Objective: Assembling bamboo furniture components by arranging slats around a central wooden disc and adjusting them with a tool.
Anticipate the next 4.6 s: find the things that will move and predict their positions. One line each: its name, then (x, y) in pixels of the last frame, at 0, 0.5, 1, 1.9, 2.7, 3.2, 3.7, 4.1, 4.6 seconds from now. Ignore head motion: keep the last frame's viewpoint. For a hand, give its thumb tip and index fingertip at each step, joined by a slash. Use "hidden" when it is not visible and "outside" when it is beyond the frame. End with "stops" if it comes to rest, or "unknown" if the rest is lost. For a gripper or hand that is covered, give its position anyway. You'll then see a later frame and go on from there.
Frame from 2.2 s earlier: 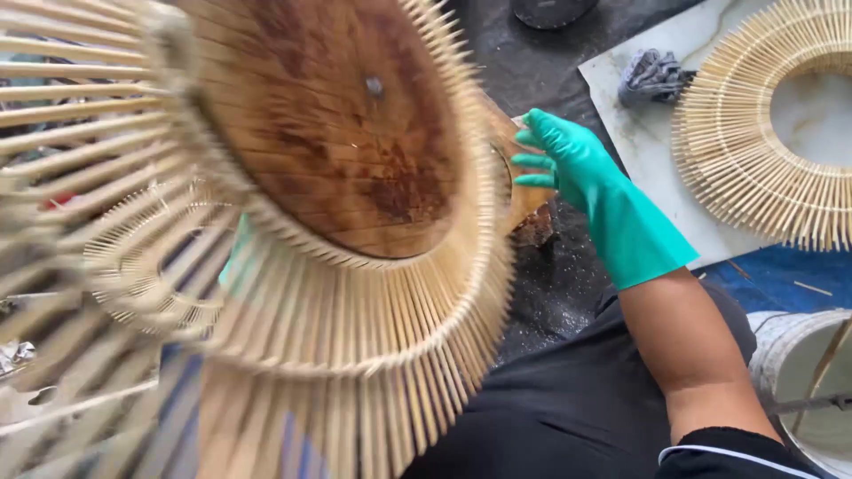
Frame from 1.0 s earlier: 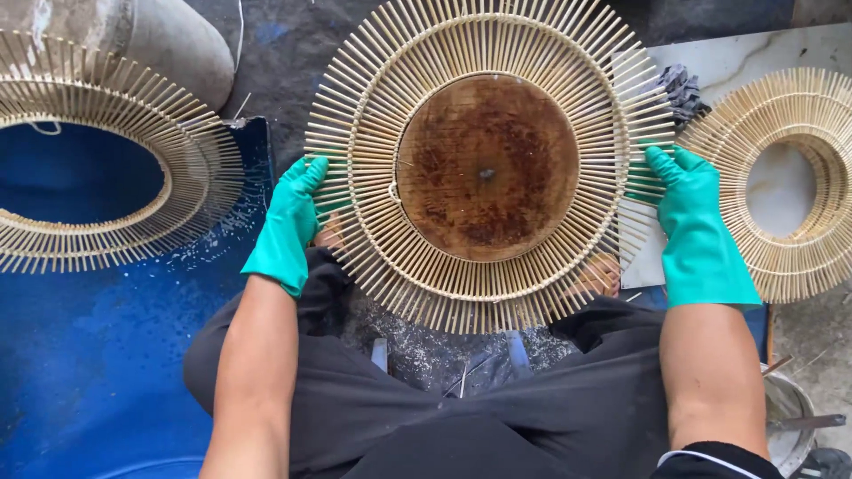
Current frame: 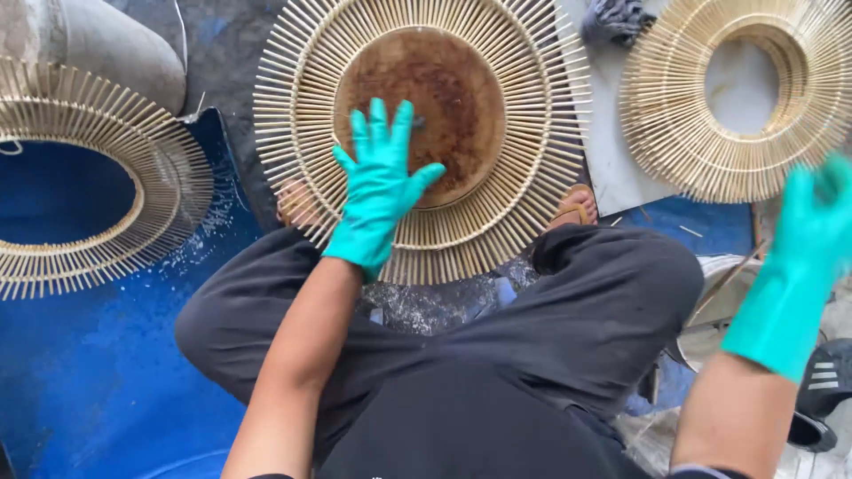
round bamboo slat frame with wooden center disc: (419, 118) (402, 101) (400, 97) (386, 35) (386, 35) (388, 63) (386, 58) (395, 78) (393, 82)
long dark flat metal tool: (777, 320) (763, 316) (750, 294) outside (641, 9) (657, 19) (639, 16) (605, 55) (628, 124)
thin wooden stick: (726, 279) (726, 277) (728, 270) outside (554, 67) (570, 39) (610, 54) (588, 79) (581, 109)
left hand: (431, 173)/(392, 109) (451, 175)/(425, 103) (442, 173)/(413, 111) outside/(838, 88) (532, 29)/outside (317, 25)/(275, 8) (393, 74)/(343, 7) (444, 118)/(398, 37) (442, 124)/(395, 42)
right hand: (780, 188)/(818, 175) (705, 293)/(701, 298) (710, 267)/(710, 268) (784, 125)/(787, 132) (580, 66)/(568, 46) (619, 62)/(625, 65) (620, 71)/(627, 74) (594, 84)/(599, 88) (615, 131)/(621, 108)

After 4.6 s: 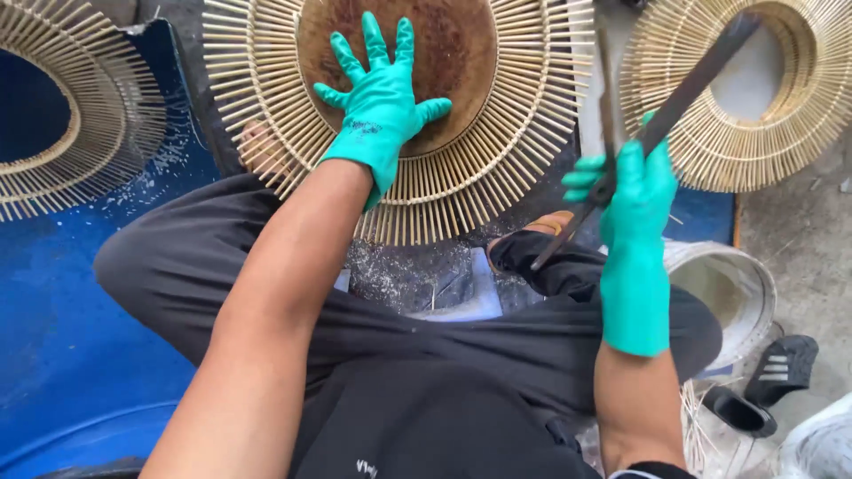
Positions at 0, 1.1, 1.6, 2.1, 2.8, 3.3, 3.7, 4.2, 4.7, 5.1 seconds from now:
round bamboo slat frame with wooden center disc: (397, 57) (402, 43) (402, 48) (399, 47) (397, 39) (395, 39) (399, 33) (394, 36) (399, 31) (396, 40)
long dark flat metal tool: (648, 140) (561, 227) (650, 92) (610, 191) (549, 208) (541, 225) (536, 211) (538, 216) (648, 104) (612, 119)
thin wooden stick: (607, 120) (534, 213) (618, 103) (584, 157) (525, 192) (510, 210) (518, 186) (516, 196) (611, 122) (577, 106)
left hand: (448, 110)/(407, 15) (437, 122)/(416, 24) (448, 114)/(420, 6) (444, 109)/(420, 1) (445, 117)/(425, 13) (441, 114)/(423, 11) (445, 114)/(430, 15) (436, 117)/(428, 18) (434, 124)/(431, 30) (435, 124)/(430, 25)
right hand: (624, 141)/(630, 117) (555, 209)/(562, 180) (608, 92)/(642, 92) (604, 160)/(611, 130) (549, 182)/(557, 154) (536, 198)/(545, 168) (539, 188)/(544, 167) (540, 188)/(545, 161) (601, 111)/(627, 120) (591, 108)/(616, 101)

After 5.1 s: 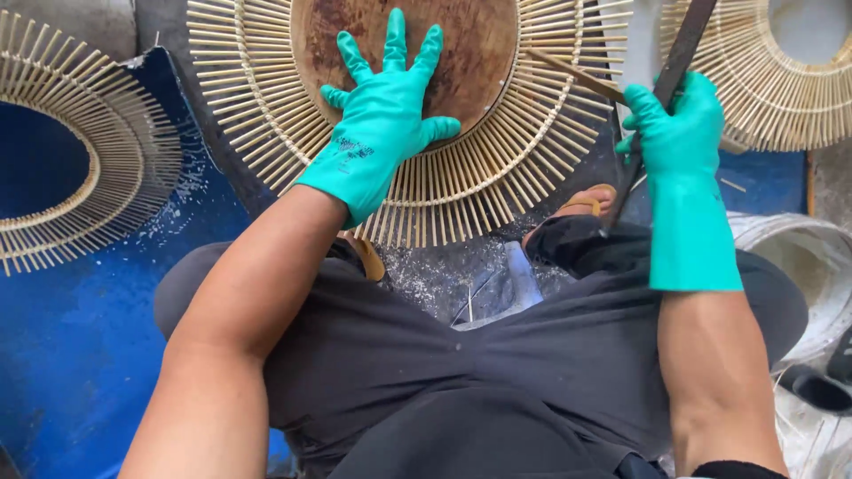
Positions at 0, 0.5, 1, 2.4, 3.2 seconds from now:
round bamboo slat frame with wooden center disc: (405, 47) (412, 47) (415, 50) (419, 39) (422, 40)
long dark flat metal tool: (659, 104) (590, 238) (580, 257) (646, 119) (755, 125)
thin wooden stick: (615, 93) (557, 218) (545, 248) (614, 125) (680, 135)
left hand: (454, 135)/(438, 29) (456, 148)/(448, 44) (457, 139)/(448, 35) (440, 142)/(431, 41) (424, 132)/(424, 53)
right hand: (632, 94)/(661, 82) (589, 203)/(591, 176) (569, 224)/(563, 212) (615, 119)/(645, 117) (691, 127)/(703, 130)

